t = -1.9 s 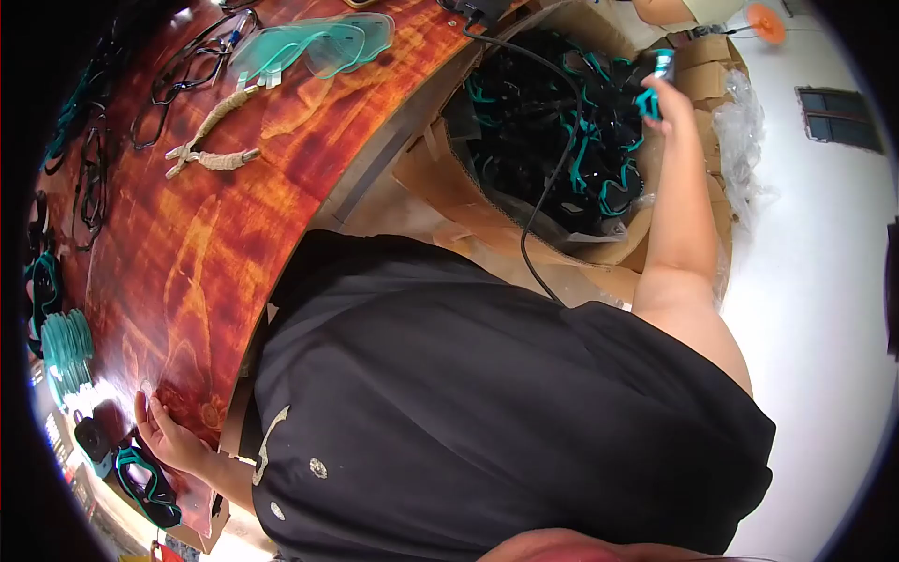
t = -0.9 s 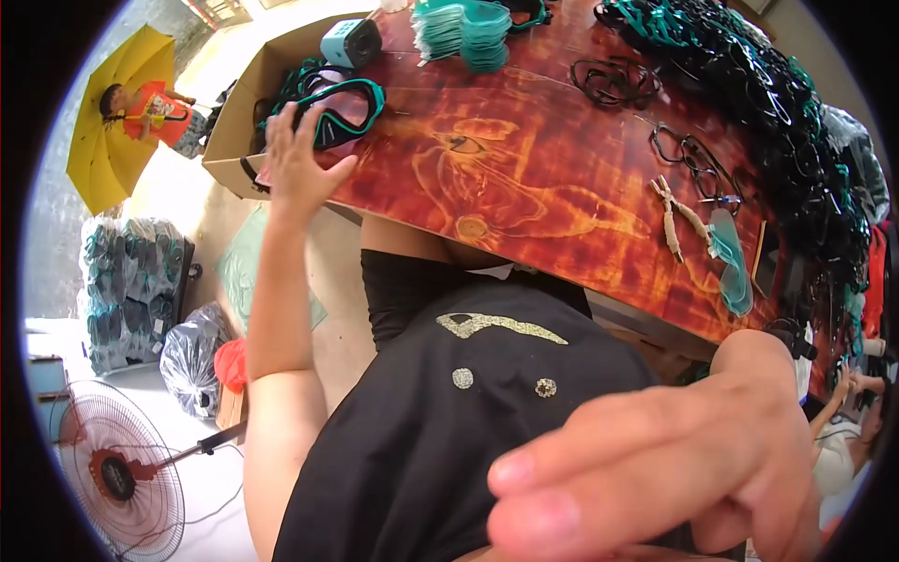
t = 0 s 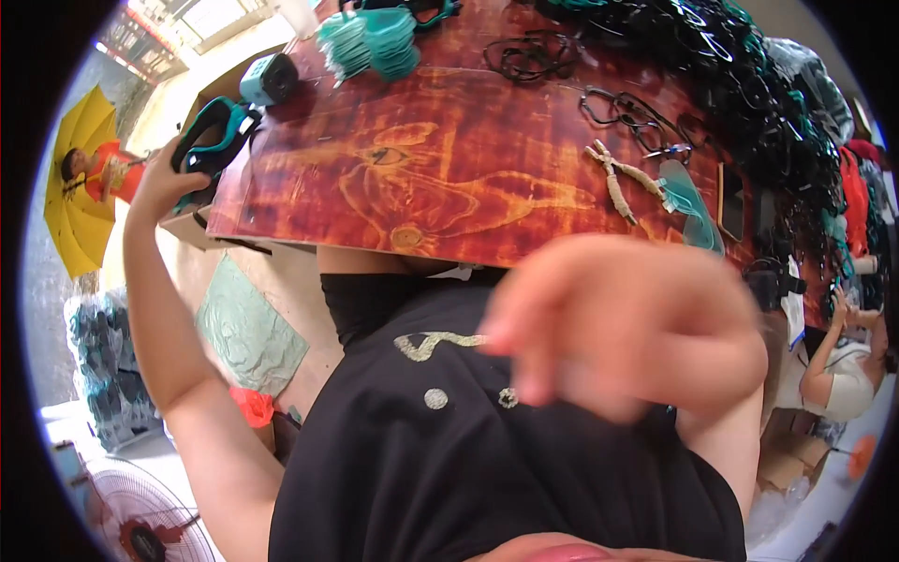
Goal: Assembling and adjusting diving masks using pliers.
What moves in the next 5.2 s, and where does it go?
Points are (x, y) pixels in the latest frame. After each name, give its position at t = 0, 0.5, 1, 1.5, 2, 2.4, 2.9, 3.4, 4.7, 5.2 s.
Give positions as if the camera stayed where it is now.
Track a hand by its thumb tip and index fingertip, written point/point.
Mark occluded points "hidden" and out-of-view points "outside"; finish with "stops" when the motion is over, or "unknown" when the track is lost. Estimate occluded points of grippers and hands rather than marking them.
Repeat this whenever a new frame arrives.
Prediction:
teal and black diving mask with strap: (211, 138) outside (524, 172) (507, 170) (501, 201) (500, 198) stops
clear mask lens: (690, 205) (690, 205) (690, 205) (690, 205) (682, 195) (683, 197) (550, 195) (521, 214) (516, 244) (514, 225)
left hand: (200, 180)/(192, 139) (256, 24)/outside (481, 204)/(508, 132) (424, 162)/(416, 129) (443, 204)/(440, 170) (429, 197)/(417, 162) (503, 184)/(534, 154) (451, 190)/(475, 180) (410, 161)/(483, 195) (418, 172)/(414, 159)
right hand: (626, 398)/(580, 380) (470, 503)/(422, 466) (661, 429)/(644, 389) (701, 219)/(703, 199) (673, 212)/(708, 189) (688, 210)/(717, 188) (594, 215)/(637, 142) (542, 202)/(528, 205) (540, 209)/(538, 205) (532, 191)/(523, 193)

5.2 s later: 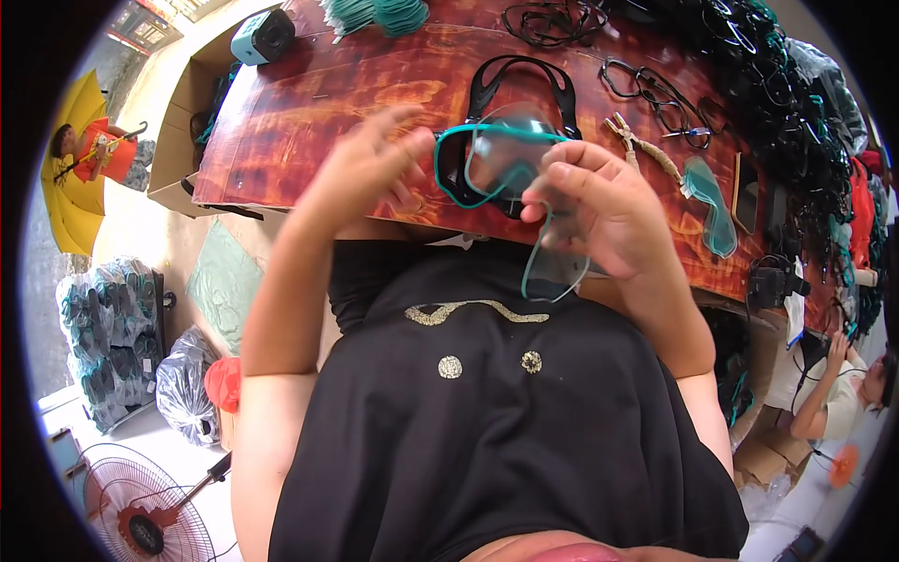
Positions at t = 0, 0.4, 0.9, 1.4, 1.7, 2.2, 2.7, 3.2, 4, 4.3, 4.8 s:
teal and black diving mask with strap: (499, 162) (508, 172) (498, 184) (501, 185) (500, 186) (501, 187) (490, 200) (480, 197) (480, 180) (477, 180) (466, 181)
clear mask lens: (531, 200) (550, 162) (497, 179) (500, 182) (499, 180) (501, 176) (491, 186) (477, 181) (478, 159) (478, 163) (465, 166)
left hand: (425, 135)/(419, 121) (438, 151)/(446, 131) (423, 157)/(445, 140) (427, 159)/(449, 142) (428, 162)/(450, 144) (447, 189)/(444, 151) (437, 185)/(434, 153) (427, 188)/(438, 156) (388, 142)/(436, 126) (356, 144)/(472, 132) (370, 162)/(463, 161)
right hand: (556, 165)/(544, 166) (550, 109)/(549, 105) (501, 153)/(500, 145) (504, 155)/(502, 146) (504, 159)/(501, 151) (555, 138)/(568, 115) (524, 180)/(542, 173) (489, 180)/(546, 164) (475, 154)/(513, 165) (461, 151)/(501, 153) (436, 165)/(503, 145)

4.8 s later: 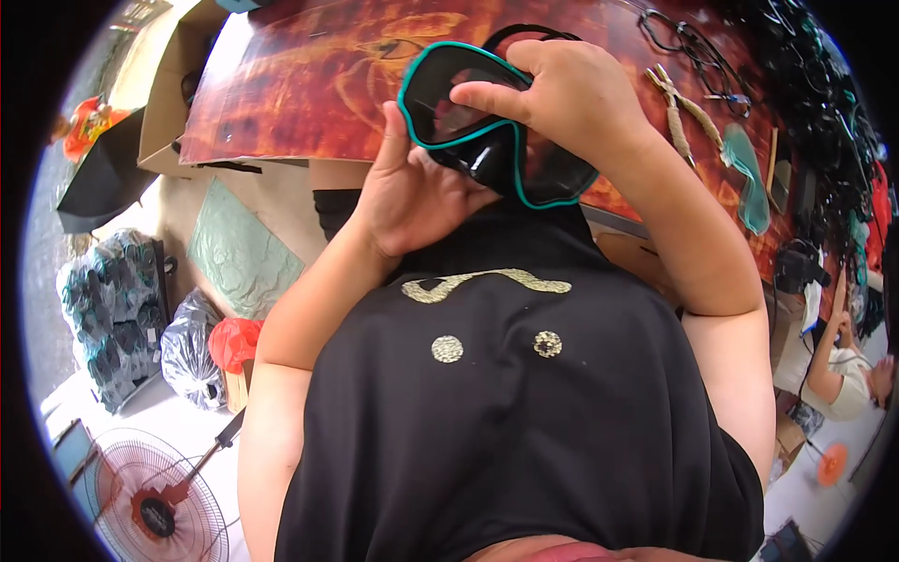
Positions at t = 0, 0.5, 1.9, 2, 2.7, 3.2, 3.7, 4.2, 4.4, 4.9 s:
teal and black diving mask with strap: (494, 124) (485, 141) (506, 115) (509, 115) (512, 119) (518, 115) (525, 94) (516, 106) (524, 96) (464, 92)
clear mask lens: (492, 107) (487, 130) (506, 97) (511, 97) (515, 103) (521, 95) (531, 72) (516, 90) (523, 74) (457, 77)
left hand: (375, 101)/(489, 101) (433, 130)/(435, 77) (456, 123)/(435, 78) (454, 132)/(431, 87) (453, 130)/(426, 89) (441, 122)/(425, 84) (353, 64)/(462, 38) (365, 77)/(499, 52) (396, 52)/(521, 42) (365, 82)/(476, 65)
right hand: (458, 103)/(537, 85) (457, 127)/(520, 100) (570, 139)/(584, 79) (565, 144)/(580, 84) (565, 146)/(583, 88) (577, 114)/(587, 87) (597, 121)/(589, 94) (509, 22)/(559, 56) (504, 30)/(558, 50) (428, 62)/(487, 38)

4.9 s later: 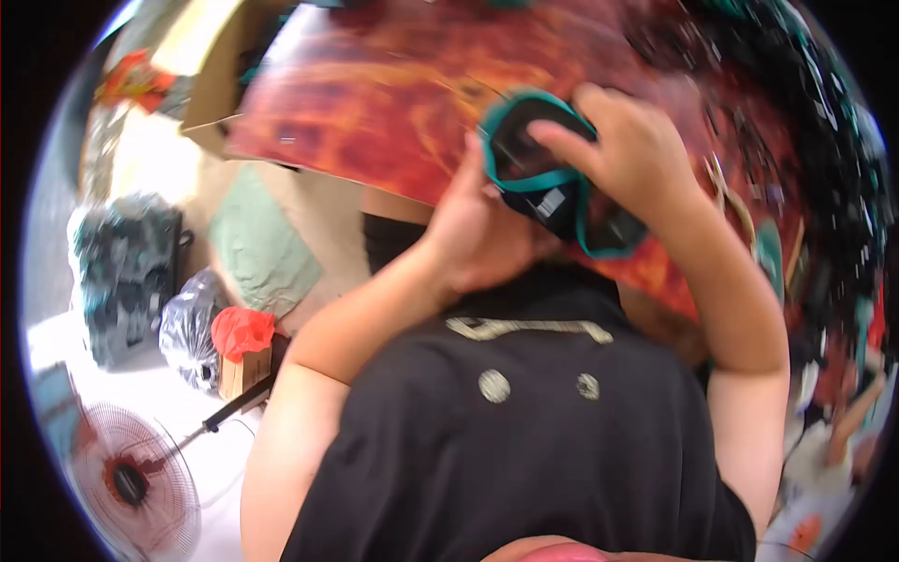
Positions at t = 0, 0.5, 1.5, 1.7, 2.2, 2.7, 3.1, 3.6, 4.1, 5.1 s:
teal and black diving mask with strap: (559, 171) (545, 198) (668, 168) (777, 128) (669, 198) (621, 200) (638, 205) (636, 203) (626, 228) (592, 211)
clear mask lens: (556, 155) (542, 184) (674, 161) (783, 121) (673, 190) (625, 194) (640, 198) (638, 196) (619, 230) hidden
black lens retaining rim: (767, 188) (767, 188) (767, 188) (767, 188) (767, 188) (745, 172) (777, 150) (628, 204) (619, 229) (577, 213)
left hand: (470, 132)/(573, 146) (505, 192)/(499, 132) (601, 160)/(582, 85) (736, 94)/(714, 12) (630, 182)/(610, 138) (579, 177)/(574, 136) (591, 170)/(587, 147) (606, 197)/(595, 150) (591, 230)/(590, 171) (552, 155)/(552, 156)
right hand: (539, 136)/(589, 124) (523, 175)/(568, 154) (697, 222)/(737, 167) (781, 178)/(832, 155) (699, 248)/(714, 199) (773, 164)/(772, 173) (815, 162)/(816, 154) (677, 209)/(686, 188) (671, 253)/(676, 221) (626, 198)/(634, 199)

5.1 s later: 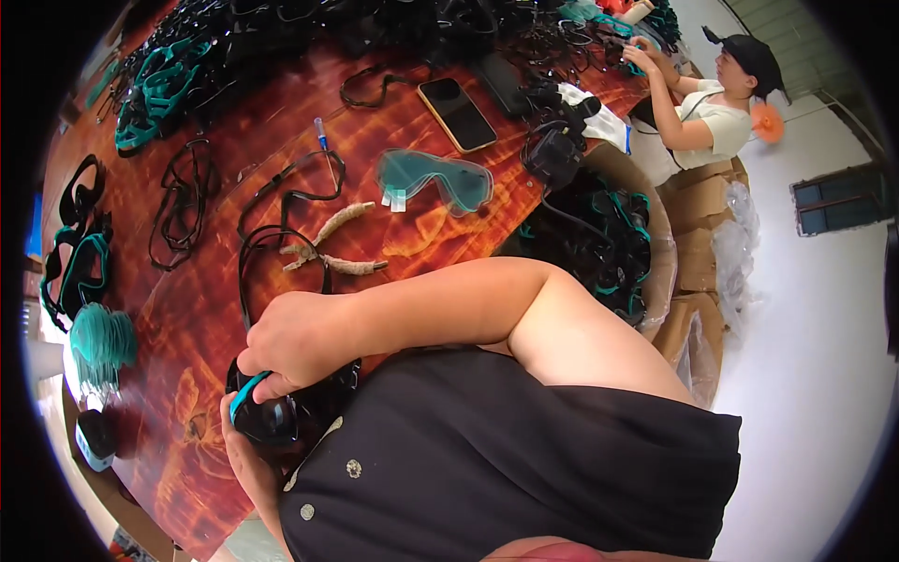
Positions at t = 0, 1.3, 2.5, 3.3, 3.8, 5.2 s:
teal and black diving mask with strap: (281, 400) (280, 421) (257, 417) (278, 411) (292, 412) (288, 398)
clear mask lens: hidden (277, 423) (258, 427) (278, 412) hidden (286, 401)
black lens retaining rim: (281, 412) (292, 428) (256, 433) (279, 421) (309, 417) (305, 398)
pliers with twine-wrapped handles: (327, 247) (327, 247) (327, 247) (323, 277) (232, 358) (316, 265)
left hand: (234, 416)/(240, 392) (214, 444)/(213, 415) (182, 417)/(194, 394) (205, 414)/(212, 392) (248, 398)/(232, 379) (250, 410)/(228, 385)
right hand: (264, 402)/(274, 367) (310, 368)/(305, 336) (451, 117)/(466, 91) (348, 307)/(341, 288) (270, 403)/(256, 372) (348, 291)/(345, 262)

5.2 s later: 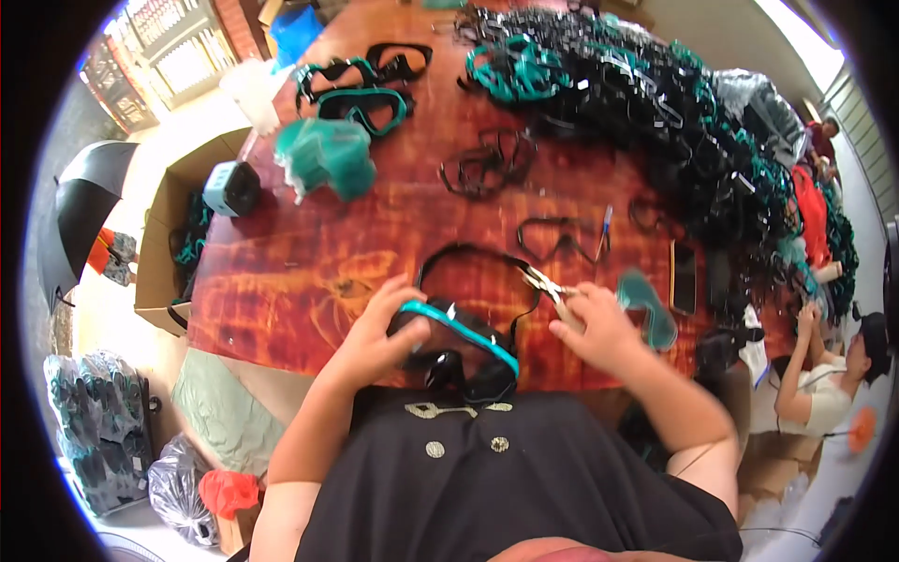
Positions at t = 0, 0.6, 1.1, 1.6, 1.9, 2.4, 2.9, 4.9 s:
teal and black diving mask with strap: (457, 351) (424, 353) (453, 354) (452, 327) (454, 346) (461, 375) (457, 374) (439, 376)
clear mask lens: (452, 351) (423, 347) (433, 336) (446, 319) (445, 333) hidden hidden hidden
black lens retaining rim: (452, 362) (424, 358) (457, 359) (444, 333) (448, 348) (459, 378) (457, 379) (436, 382)
pliers with twine-wrapped handles: (555, 295) (582, 293) (582, 293) (582, 293) (582, 293) (582, 293) (582, 293) (526, 348)
left hand: (421, 330)/(418, 300) (390, 362)/(366, 332) (451, 347)/(461, 301) (445, 301)/(453, 242) (439, 323)/(425, 266) (444, 374)/(474, 332) (452, 373)/(467, 336) (472, 332)/(467, 326)
right hand: (556, 329)/(569, 311) (522, 347)/(543, 295) (466, 374)/(468, 325) (475, 334)/(493, 278) (475, 339)/(484, 319) (476, 394)/(488, 354) (483, 375)/(487, 352) (562, 383)/(552, 365)

